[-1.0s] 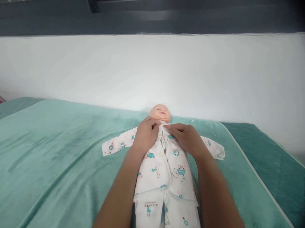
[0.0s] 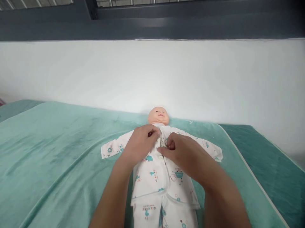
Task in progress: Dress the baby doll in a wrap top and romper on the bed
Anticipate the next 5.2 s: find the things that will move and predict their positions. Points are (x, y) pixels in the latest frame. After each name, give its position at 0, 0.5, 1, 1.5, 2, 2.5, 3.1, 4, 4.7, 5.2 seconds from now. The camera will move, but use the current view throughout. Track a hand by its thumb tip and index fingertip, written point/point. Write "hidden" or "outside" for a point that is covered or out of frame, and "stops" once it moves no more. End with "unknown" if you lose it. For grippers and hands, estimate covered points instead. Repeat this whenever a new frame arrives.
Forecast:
left hand: (158, 133)/(160, 139) (163, 140)/(158, 144) (162, 142)/(158, 145) (164, 141)/(160, 143) (163, 141)/(161, 141) (163, 142)/(159, 142) (164, 140)/(160, 140) (158, 144)/(161, 147) (159, 144)/(158, 139) (159, 146)/(157, 141)
right hand: (166, 148)/(176, 152) (166, 143)/(174, 150) (163, 136)/(170, 145) (160, 136)/(166, 145) (161, 135)/(167, 146) (161, 133)/(166, 142) (161, 132)/(165, 141) (163, 132)/(167, 141) (162, 133)/(165, 141) (160, 136)/(161, 139)

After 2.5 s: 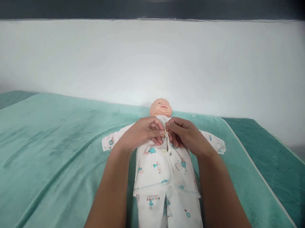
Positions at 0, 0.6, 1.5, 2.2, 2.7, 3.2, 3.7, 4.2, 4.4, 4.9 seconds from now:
left hand: (168, 133)/(163, 133) (169, 131)/(164, 131) (162, 135)/(165, 139) (163, 136)/(163, 130) (163, 138)/(161, 132) (162, 134)/(163, 131) (163, 132)/(162, 135) (165, 138)/(162, 145) (168, 151)/(165, 155) (164, 152)/(164, 158)
right hand: (166, 124)/(170, 134) (166, 123)/(169, 132) (167, 123)/(171, 133) (166, 124)/(169, 133) (164, 128)/(164, 130) (166, 124)/(167, 127) (168, 121)/(170, 127) (170, 136)/(181, 147) (171, 161)/(185, 163) (179, 157)/(187, 157)

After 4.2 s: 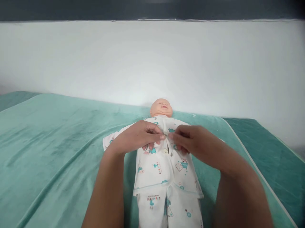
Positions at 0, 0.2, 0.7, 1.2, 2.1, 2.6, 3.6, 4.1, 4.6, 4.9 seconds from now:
left hand: (166, 138)/(162, 145) (168, 151)/(166, 155) (164, 152)/(164, 157) (167, 155)/(165, 158) (174, 157)/(169, 153) (175, 157)/(169, 151) (175, 159)/(167, 151) (173, 154)/(167, 150) (173, 159)/(166, 151) (168, 161)/(166, 155)
right hand: (170, 136)/(181, 147) (171, 161)/(185, 163) (179, 157)/(188, 157) (181, 156)/(180, 158) (171, 148)/(180, 167) (174, 145)/(178, 163) (170, 162)/(172, 156) (169, 162)/(171, 156) (172, 152)/(171, 153) (173, 150)/(173, 151)

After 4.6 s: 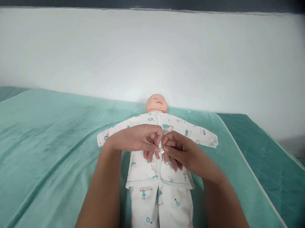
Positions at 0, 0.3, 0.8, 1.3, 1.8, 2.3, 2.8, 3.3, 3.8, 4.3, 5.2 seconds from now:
white baby top with teal prints: (160, 147) (160, 147) (160, 147) (159, 146) (159, 146) (159, 146) (159, 146) (159, 147) (161, 147) (170, 194) (170, 194)
left hand: (164, 153)/(158, 146) (159, 155)/(158, 149) (155, 150)/(156, 154) (162, 137)/(157, 144) (153, 116)/(163, 114) (150, 117)/(158, 114) (111, 143)/(108, 130) (96, 138)/(99, 127) (100, 160)/(104, 143) outside outside
right hand: (163, 146)/(163, 147) (165, 144)/(165, 146) (165, 148)/(164, 148) (167, 141)/(168, 143) (168, 131)/(166, 121) (172, 129)/(168, 120) (199, 139)/(200, 131) (212, 143)/(213, 139) (206, 146)/(206, 140) (216, 225)/(209, 208) outside

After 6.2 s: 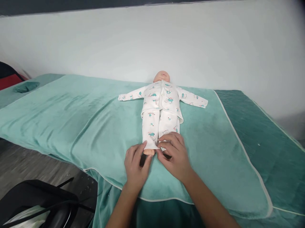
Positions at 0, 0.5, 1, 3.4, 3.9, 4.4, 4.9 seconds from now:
cream baby garment with green prints: hidden hidden hidden (132, 169) (180, 141) (213, 124) (222, 136)
left hand: (149, 154)/(147, 142) (147, 155)/(145, 148) (148, 155)/(146, 149) (82, 216)/(72, 199) (173, 168)/(160, 144) (141, 146)/(144, 138) (150, 88)/(153, 86)
right hand: (160, 148)/(157, 149) (158, 151)/(154, 151) (168, 151)/(176, 145) (135, 194)/(134, 144) unknown

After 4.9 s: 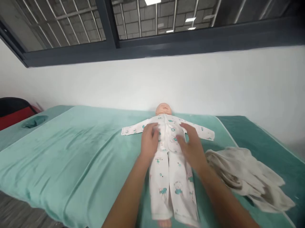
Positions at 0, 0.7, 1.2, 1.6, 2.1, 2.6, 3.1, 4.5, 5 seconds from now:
left hand: (156, 128)/(159, 124) (161, 116)/(166, 114) (161, 116)/(166, 114) (161, 117)/(168, 115) (161, 119)/(167, 116) (160, 117)/(165, 115) (160, 118)/(166, 114) (164, 120)/(165, 123) (165, 120)/(164, 125)
right hand: (178, 135)/(178, 124) (168, 119)/(165, 115) (167, 119)/(164, 117) (168, 119)/(166, 112) (167, 119)/(165, 113) (168, 119)/(166, 113) (168, 119)/(165, 112) (168, 118)/(168, 124) (167, 118)/(167, 124)

